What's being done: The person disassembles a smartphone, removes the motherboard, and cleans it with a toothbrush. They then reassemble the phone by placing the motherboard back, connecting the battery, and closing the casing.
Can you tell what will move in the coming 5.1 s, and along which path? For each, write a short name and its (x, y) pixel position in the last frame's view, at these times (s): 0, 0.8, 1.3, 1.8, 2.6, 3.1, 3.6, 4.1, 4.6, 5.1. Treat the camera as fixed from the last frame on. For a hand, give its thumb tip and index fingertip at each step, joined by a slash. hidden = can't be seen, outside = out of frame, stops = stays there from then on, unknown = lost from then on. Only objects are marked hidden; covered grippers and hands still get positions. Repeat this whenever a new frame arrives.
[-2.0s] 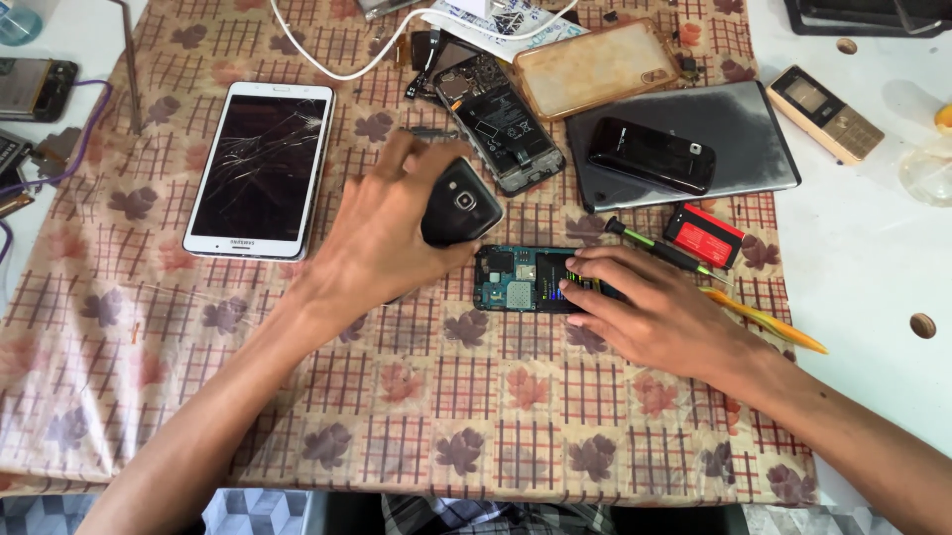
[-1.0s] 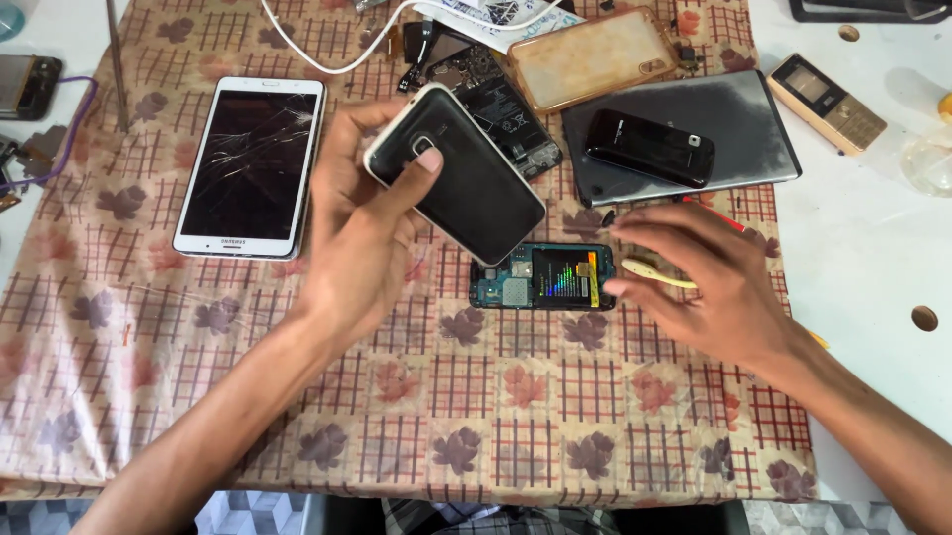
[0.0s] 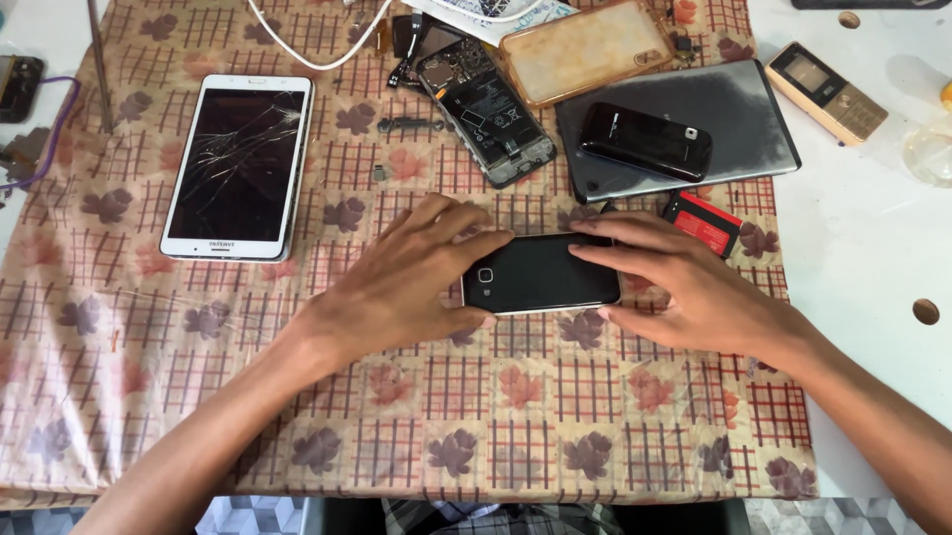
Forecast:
black phone casing with silver rim: (541, 273) (536, 270) (543, 254) (551, 248) (551, 240) (546, 258) (548, 285) (559, 304) (568, 310) (557, 316)
left hand: (476, 319)/(502, 234) (470, 311)/(509, 246) (428, 248)/(501, 229) (470, 241)/(495, 245) (496, 256)/(497, 250) (463, 249)/(501, 247) (488, 266)/(529, 251) (484, 277)/(556, 278) (529, 313)/(577, 315) (540, 329)/(587, 329)
right hand: (606, 317)/(573, 252) (589, 314)/(579, 257) (592, 284)/(583, 243) (613, 255)/(604, 243) (603, 264)/(600, 210) (612, 262)/(588, 259) (606, 296)/(568, 272) (602, 307)/(603, 304) (599, 348)/(586, 314) (607, 341)/(596, 324)

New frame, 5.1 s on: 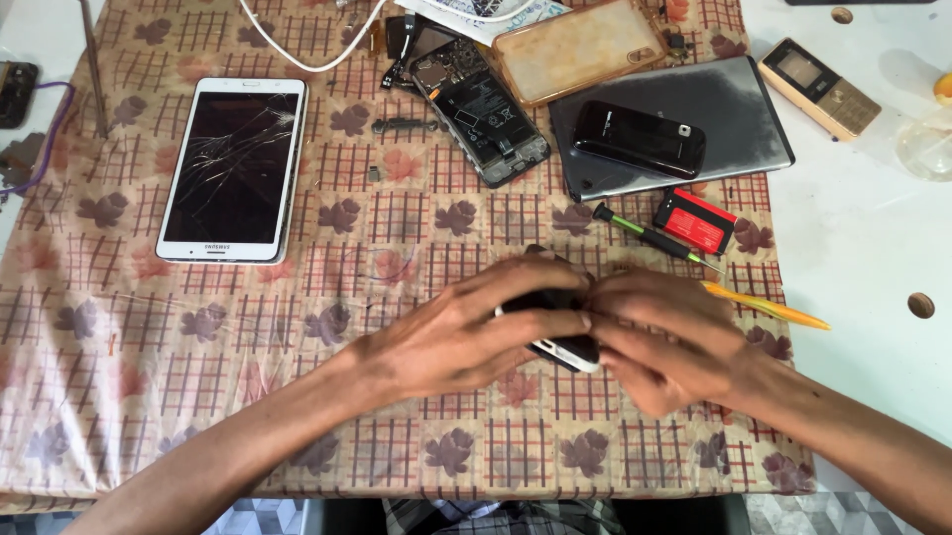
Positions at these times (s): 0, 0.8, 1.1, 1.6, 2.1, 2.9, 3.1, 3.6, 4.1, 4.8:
black phone casing with silver rim: (553, 315) (564, 303) (560, 296) (559, 297) (553, 303) (562, 323) (581, 312) (564, 283) (559, 248) (549, 229)
left hand: (537, 328)/(582, 328) (548, 318)/(578, 307) (538, 315)/(569, 298) (538, 324)/(565, 302) (540, 325)/(557, 307) (534, 308)/(551, 298) (525, 288)/(541, 280) (529, 277)/(541, 256) (489, 253)/(518, 245) (496, 246)/(498, 234)
right hand: (603, 340)/(592, 323) (602, 315)/(595, 302) (617, 289)/(603, 292) (602, 308)/(597, 299) (607, 318)/(590, 309) (604, 337)/(605, 324) (599, 313)/(613, 295) (605, 279)/(601, 271) (591, 262)/(595, 234) (592, 247)/(602, 220)

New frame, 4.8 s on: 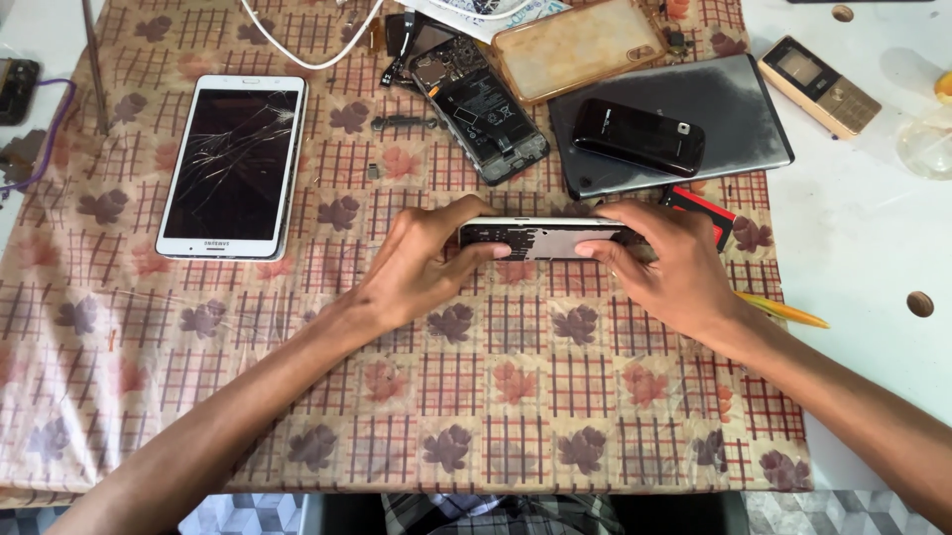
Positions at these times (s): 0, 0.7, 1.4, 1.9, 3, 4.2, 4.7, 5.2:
black phone casing with silver rim: (544, 227) (542, 231) (516, 270) stops
black and silver phone board plate: (544, 242) (542, 248) (517, 267) (516, 271) (571, 206) (557, 199) stops
left hand: (492, 245)/(494, 232) (500, 246)/(505, 225) (481, 313)/(493, 218) (465, 313)/(482, 225) (484, 269)/(488, 198) (448, 321)/(499, 233) (471, 321)/(499, 256) (479, 313)/(497, 283)
right hand: (588, 245)/(598, 218) (584, 248)/(590, 227) (555, 327)/(555, 237) (555, 316)/(559, 239) (619, 236)/(624, 204) (561, 337)/(551, 289) (552, 329)/(546, 284) (553, 328)/(549, 286)

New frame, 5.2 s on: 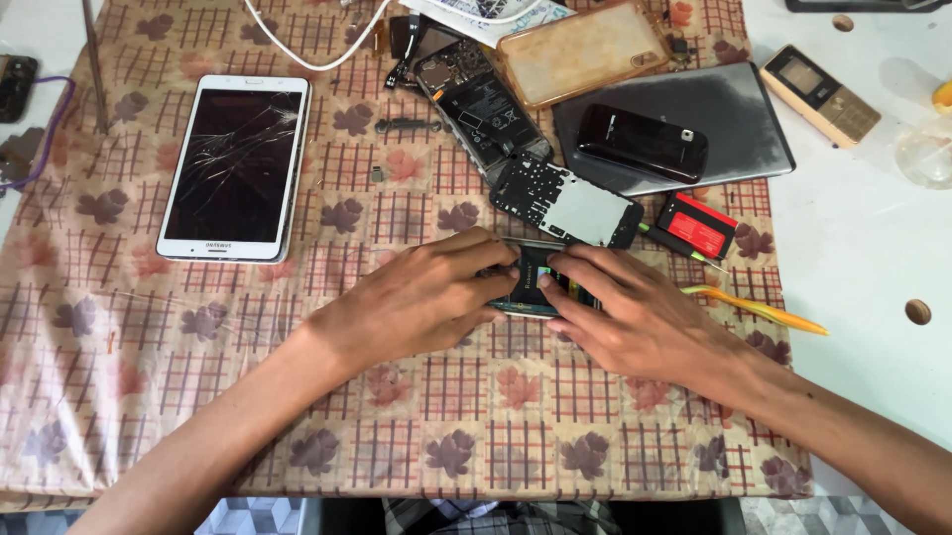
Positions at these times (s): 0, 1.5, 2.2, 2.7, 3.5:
left hand: (484, 315)/(503, 286) (480, 293)/(490, 288) (487, 318)/(503, 270) (489, 327)/(507, 270) (483, 291)/(504, 260)
right hand: (557, 332)/(554, 290) (561, 333)/(550, 289) (558, 319)/(556, 274) (588, 312)/(532, 289) (550, 333)/(534, 282)

